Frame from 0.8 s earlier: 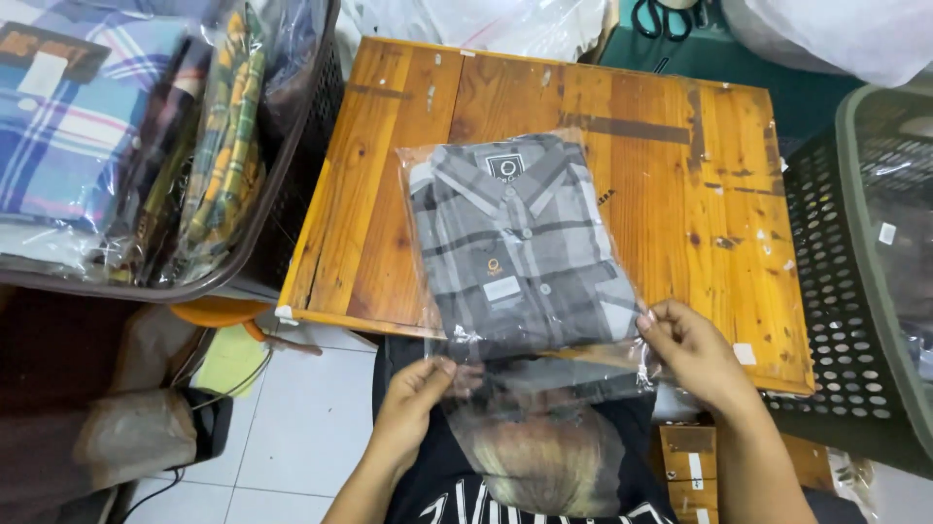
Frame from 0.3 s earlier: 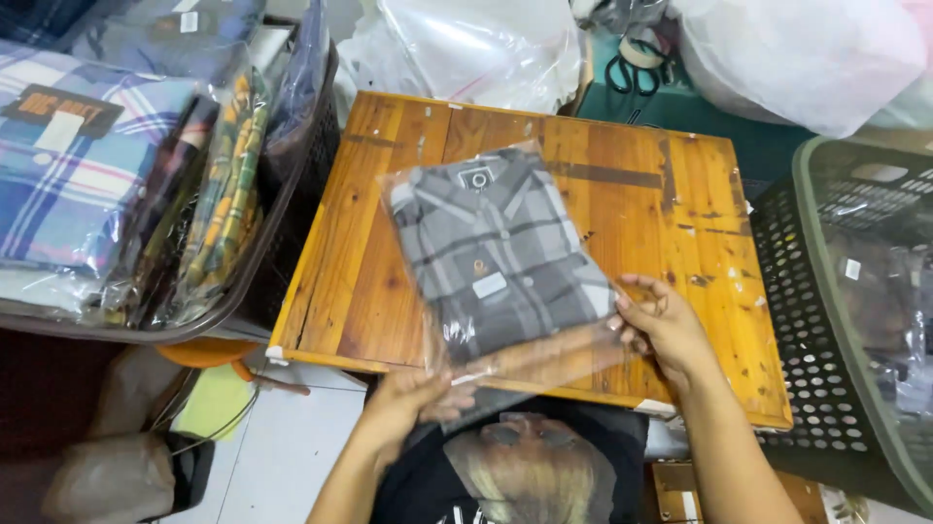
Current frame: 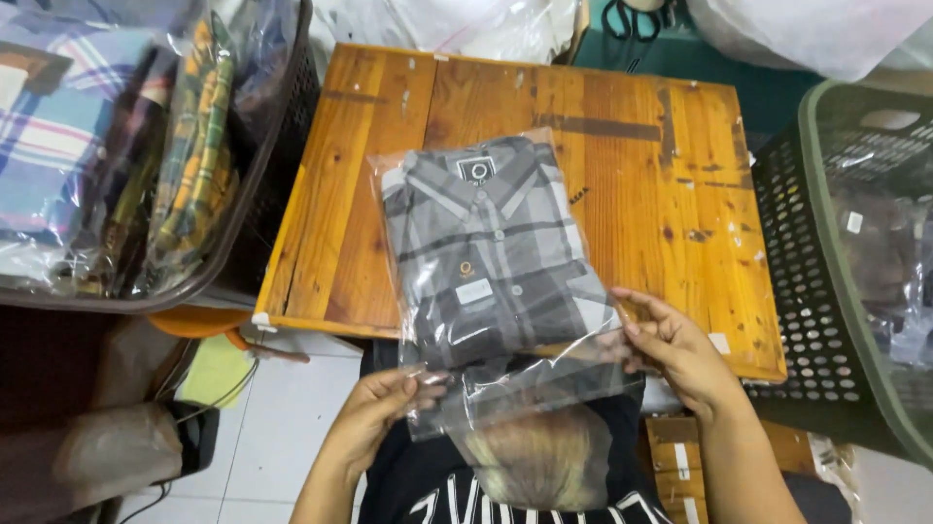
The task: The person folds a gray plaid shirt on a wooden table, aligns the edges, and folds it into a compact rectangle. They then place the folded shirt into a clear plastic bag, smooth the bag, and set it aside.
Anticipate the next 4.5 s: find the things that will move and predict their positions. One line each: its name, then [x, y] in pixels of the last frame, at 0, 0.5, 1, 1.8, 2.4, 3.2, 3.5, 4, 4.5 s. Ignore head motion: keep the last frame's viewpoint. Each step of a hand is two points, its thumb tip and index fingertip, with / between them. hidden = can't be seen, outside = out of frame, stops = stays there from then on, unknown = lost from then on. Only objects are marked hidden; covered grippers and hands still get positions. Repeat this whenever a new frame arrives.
gray plaid shirt in clear plastic bag: [496, 255] [493, 256] [473, 253] [472, 256] [470, 241] [473, 250] [473, 241] [476, 215] [477, 216]
left hand: [419, 382]/[434, 375] [411, 374]/[418, 369] [386, 338]/[385, 337] [380, 378]/[383, 359] [354, 332]/[354, 340] [360, 362]/[368, 349] [386, 322]/[370, 304] [373, 298]/[352, 271] [443, 280]/[409, 224]
right hand: [622, 330]/[611, 290] [635, 340]/[635, 276] [585, 385]/[578, 319] [593, 355]/[593, 289] [600, 320]/[592, 296] [531, 380]/[531, 310] [501, 360]/[486, 283] [580, 278]/[558, 212] [595, 261]/[584, 214]

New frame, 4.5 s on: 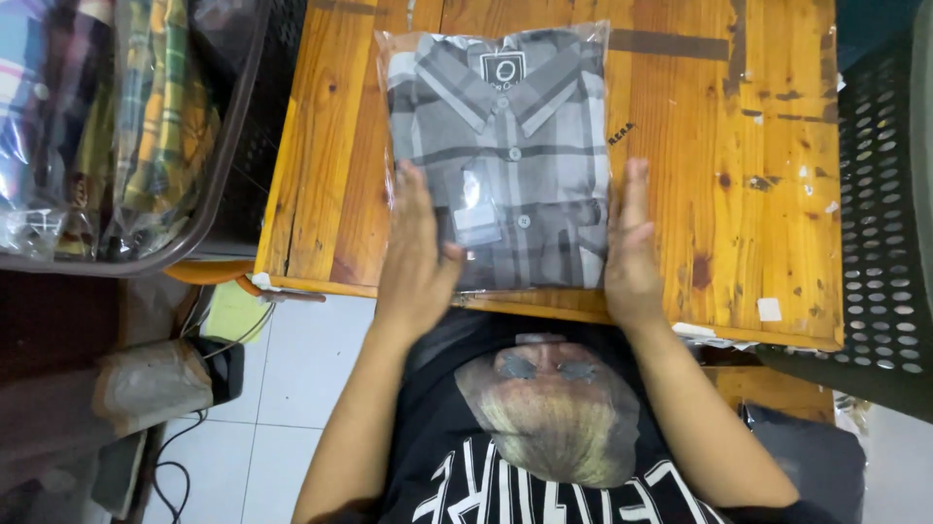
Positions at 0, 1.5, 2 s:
gray plaid shirt in clear plastic bag: [500, 163] [510, 153] [584, 109]
left hand: [459, 244]/[417, 172] [385, 240]/[335, 187] [440, 184]/[340, 94]
right hand: [645, 223]/[632, 160] [528, 243]/[519, 202] [734, 149]/[717, 126]

